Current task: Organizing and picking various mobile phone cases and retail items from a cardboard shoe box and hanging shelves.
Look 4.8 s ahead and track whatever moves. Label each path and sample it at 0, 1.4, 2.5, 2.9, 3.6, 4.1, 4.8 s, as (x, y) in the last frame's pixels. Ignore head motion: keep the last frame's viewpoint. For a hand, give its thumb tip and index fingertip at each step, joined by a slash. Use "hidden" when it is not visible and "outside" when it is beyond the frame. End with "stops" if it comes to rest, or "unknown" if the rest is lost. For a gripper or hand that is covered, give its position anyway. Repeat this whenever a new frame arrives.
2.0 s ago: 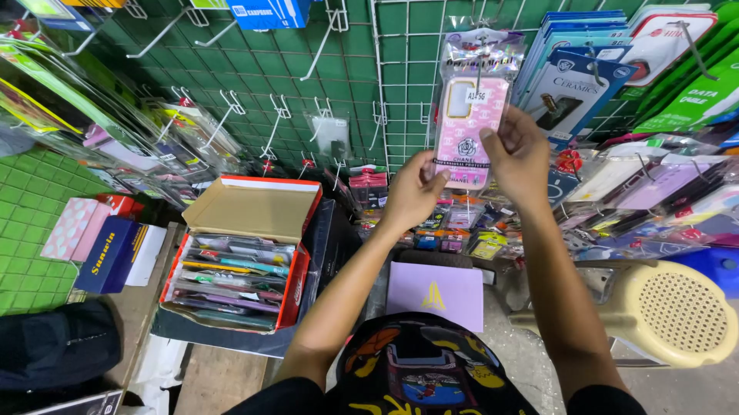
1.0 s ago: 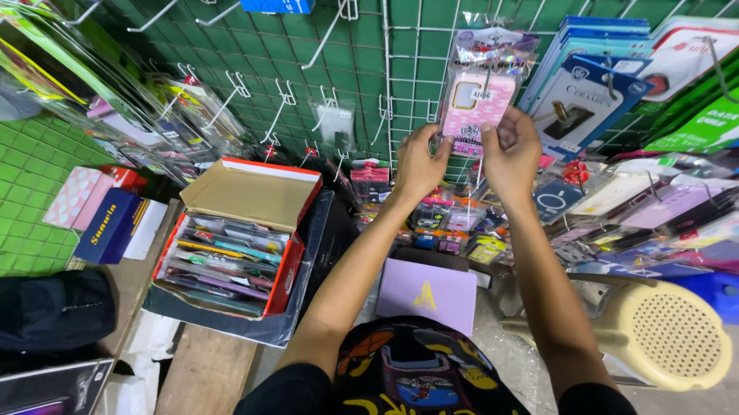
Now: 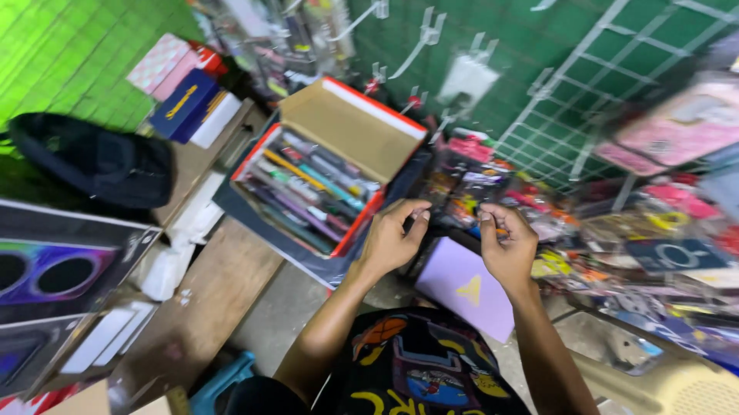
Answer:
blue phone case in pink-topped packet: hidden (341, 149) (378, 203) (411, 260) (552, 294) (605, 223) (646, 162)
left hand: (425, 216)/(426, 204) (310, 182)/(306, 157) (330, 174)/(333, 178) (376, 228)/(392, 220) (574, 259)/(586, 237) (667, 166)/(680, 159) outside/(737, 80)
right hand: (486, 215)/(486, 206) (355, 134)/(361, 132) (437, 202)/(427, 199) (429, 250)/(424, 233) (580, 304)/(579, 292) (616, 255)/(619, 239) (672, 193)/(671, 178)

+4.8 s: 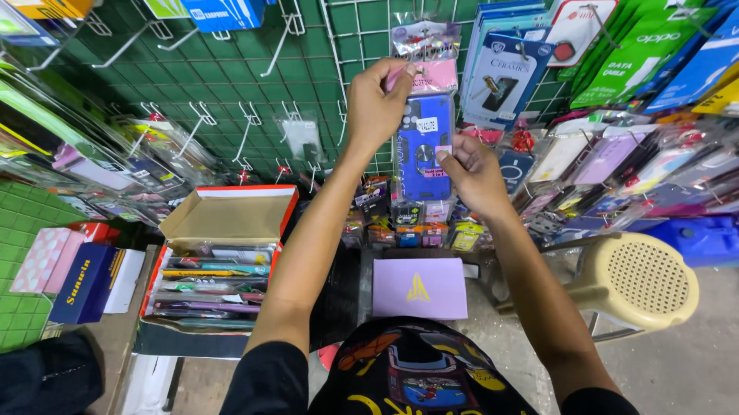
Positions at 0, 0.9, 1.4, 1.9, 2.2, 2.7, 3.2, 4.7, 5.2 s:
blue phone case in pink-topped packet: (425, 141) (421, 124) stops
dark phone case in NEW CASE packet: hidden hidden hidden hidden (212, 265) (207, 260) (220, 229) (348, 259) (353, 280)
left hand: (412, 68)/(412, 71) (357, 271)/(358, 265) (282, 304)/(281, 295) (200, 292)/(190, 272) (203, 293)/(194, 277) (204, 293)/(196, 276) (164, 288)/(185, 267) (336, 298)/(344, 285) (325, 305)/(348, 286)
right hand: (440, 154)/(436, 144) (457, 157)/(464, 141) (338, 263)/(335, 256) (241, 270)/(238, 256) (244, 272)/(242, 255) (243, 260)/(240, 251) (233, 270)/(236, 262) (372, 305)/(366, 298) (375, 313)/(364, 309)

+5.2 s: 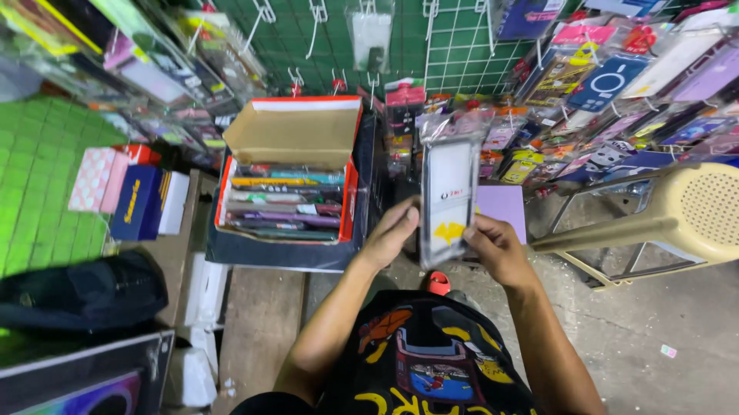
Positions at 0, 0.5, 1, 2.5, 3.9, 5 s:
dark phone case in NEW CASE packet: (448, 194) (440, 211) (455, 190) (540, 6) (540, 15) (540, 15)
left hand: (422, 217)/(442, 200) (410, 224)/(421, 192) (435, 199)/(438, 178) (545, 8)/outside (397, 180)/(394, 173) (269, 204)/(243, 172)
right hand: (465, 231)/(451, 227) (453, 246)/(443, 237) (455, 219)/(452, 206) (558, 29)/(558, 14) (441, 166)/(434, 161) (283, 170)/(283, 158)

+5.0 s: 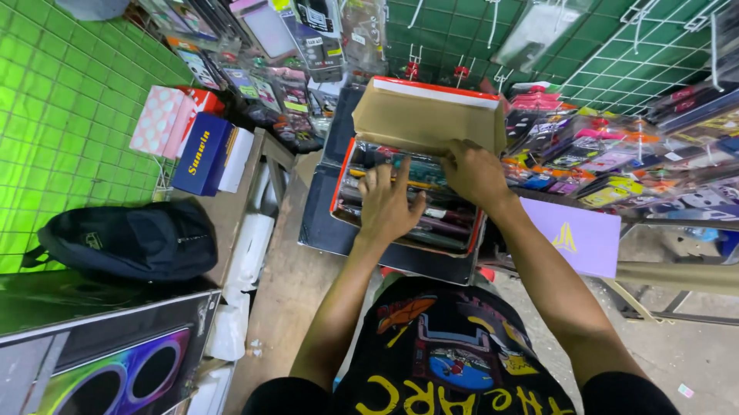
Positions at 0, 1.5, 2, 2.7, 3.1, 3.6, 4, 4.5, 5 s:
black phone case in packet with red NEW tag: hidden (446, 160) (501, 204) (596, 232) (601, 239) (585, 232) (574, 234) (555, 237) (547, 227)
left hand: (423, 195)/(406, 155) (420, 162)/(419, 154) (473, 190)/(474, 185) (560, 217)/(561, 202) (580, 225)/(589, 204) (587, 221)/(592, 193) (568, 224)/(566, 198) (559, 214)/(556, 206) (563, 200)/(568, 182)
right hand: (444, 160)/(445, 146) (479, 223)/(472, 211) (528, 186)/(547, 165) (616, 200)/(627, 196) (619, 202)/(640, 196) (580, 204)/(592, 183) (596, 200)/(584, 182) (564, 214)/(559, 197) (557, 204)/(562, 184)

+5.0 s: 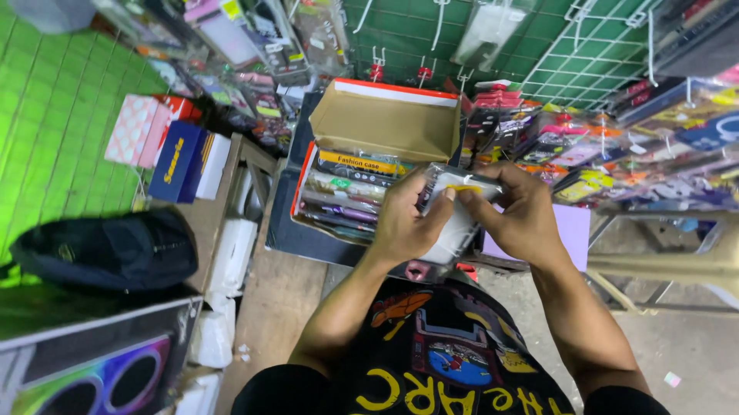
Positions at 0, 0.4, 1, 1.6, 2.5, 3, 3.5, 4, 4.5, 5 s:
black phone case in packet with red NEW tag: (450, 219) (468, 230) (555, 217) (606, 235) (647, 197) (650, 73) (646, 40) (648, 36) stops
left hand: (453, 192)/(458, 174) (490, 199)/(489, 194) (641, 182)/(643, 175) (664, 157)/(679, 161) (724, 175)/outside (708, 117)/(705, 101) (713, 79)/(703, 64) (716, 68)/(692, 52) (732, 68)/(709, 48) (703, 67)/(693, 42)
right hand: (466, 196)/(471, 177) (500, 206)/(509, 190) (709, 198)/(727, 160) outside outside (724, 127)/(727, 111) (714, 91)/(718, 82) (707, 78)/(713, 65) (726, 77)/(734, 57) (722, 73)/(728, 61)

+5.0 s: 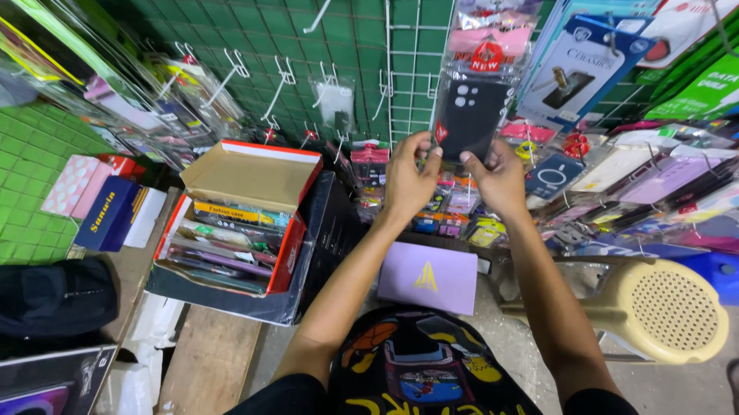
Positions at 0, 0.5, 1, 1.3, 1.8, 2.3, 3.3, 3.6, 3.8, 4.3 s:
black phone case in packet with red NEW tag: (471, 114) (479, 115) (501, 117) stops
teal phone case in clear packet: hidden hidden hidden hidden (197, 240) (206, 233) (206, 197) (137, 208) (146, 207) (200, 222)
left hand: (438, 151)/(427, 132) (393, 206)/(390, 192) (364, 251)/(362, 241) (307, 262)/(305, 253) (191, 260)/(182, 245) (206, 248)/(194, 223) (193, 252)/(185, 227) (158, 247)/(181, 241) (179, 230)/(187, 247) (208, 245)/(220, 243)
right hand: (465, 154)/(469, 144) (476, 165)/(487, 143) (469, 202)/(471, 191) (393, 235)/(392, 229) (235, 250)/(235, 241) (242, 236)/(240, 224) (240, 220)/(245, 217) (187, 246)/(180, 231) (182, 256)/(167, 236) (256, 258)/(266, 228)

